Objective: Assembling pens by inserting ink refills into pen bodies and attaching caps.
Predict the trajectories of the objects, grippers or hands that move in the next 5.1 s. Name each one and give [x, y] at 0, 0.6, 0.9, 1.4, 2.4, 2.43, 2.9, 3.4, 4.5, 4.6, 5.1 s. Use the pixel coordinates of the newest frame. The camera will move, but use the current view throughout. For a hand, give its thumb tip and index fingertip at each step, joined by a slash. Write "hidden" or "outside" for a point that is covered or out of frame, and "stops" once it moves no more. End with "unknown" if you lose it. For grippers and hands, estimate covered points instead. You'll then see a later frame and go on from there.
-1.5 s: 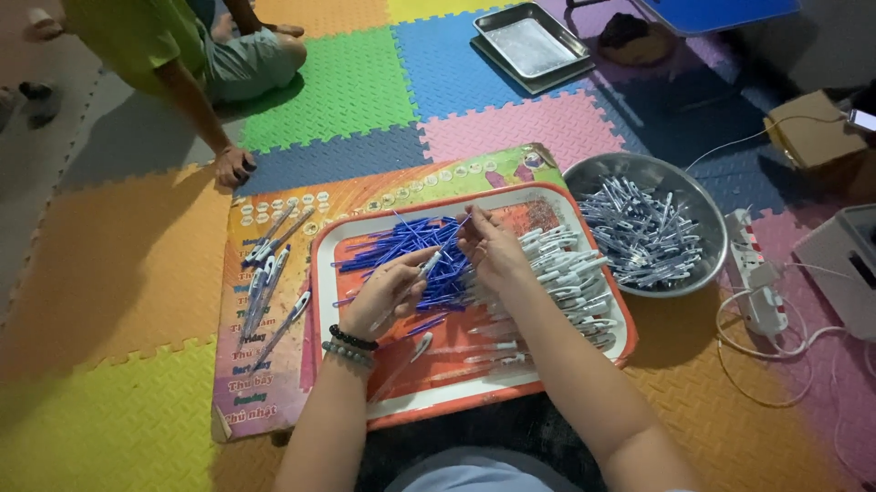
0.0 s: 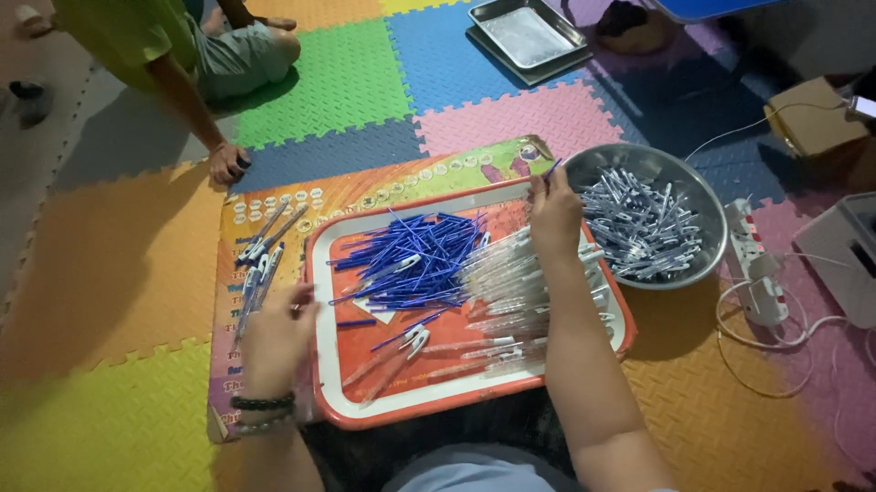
blue ink refill: [549, 172] [527, 174] [502, 181] [458, 215] [460, 208] [461, 208] [464, 208] [461, 210] [447, 234] stops
clear pen body with white clip: [391, 271] [391, 271] [391, 271] [391, 271] [394, 286] [396, 296] [421, 349] [412, 353] stops
clear pen with white clip and blue tip: [279, 322] [279, 322] [284, 311] [377, 250] [376, 288] [378, 295] [413, 346] [407, 272] [411, 262] stops
left hand: [314, 306]/[313, 289] [260, 327]/[268, 322] [288, 324]/[283, 318] [391, 259]/[391, 240] [380, 301]/[383, 285] [381, 311]/[384, 296] [418, 365]/[422, 344] [422, 275]/[413, 262] [413, 264]/[400, 231] stops
right hand: [536, 175]/[537, 177] [511, 176]/[512, 182] [486, 187]/[488, 196] [428, 236]/[435, 229] [439, 231]/[436, 225] [440, 231]/[437, 225] [441, 229]/[441, 223] [435, 225]/[440, 217] [419, 254]/[425, 245] stops

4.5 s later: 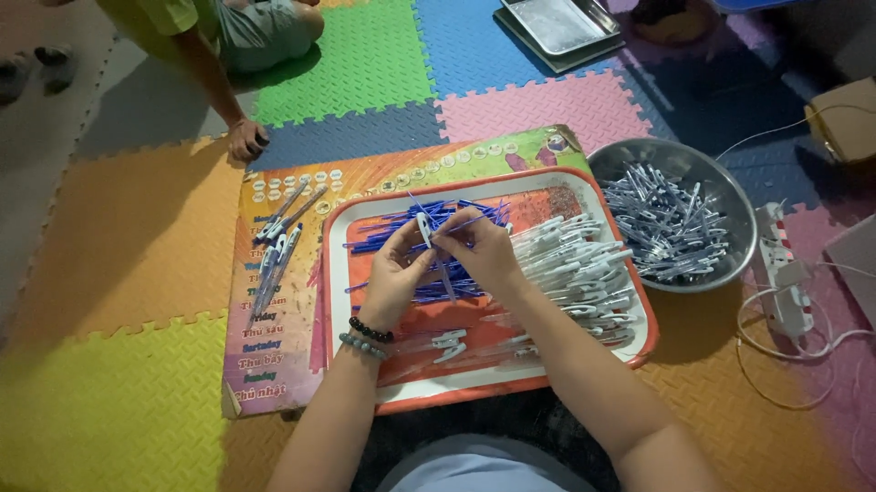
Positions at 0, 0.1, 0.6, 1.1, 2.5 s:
blue ink refill: [468, 223] [469, 221] [466, 224] [495, 209] [479, 216]
clear pen with white clip and blue tip: [433, 250] [432, 249] [432, 250] [439, 264] [425, 271]
left hand: [431, 252]/[419, 217] [431, 252]/[419, 216] [433, 253]/[418, 217] [438, 260]/[432, 231] [427, 260]/[425, 222]
right hand: [438, 242]/[445, 232] [438, 240]/[445, 232] [436, 240]/[444, 232] [464, 224]/[459, 209] [449, 233]/[458, 224]

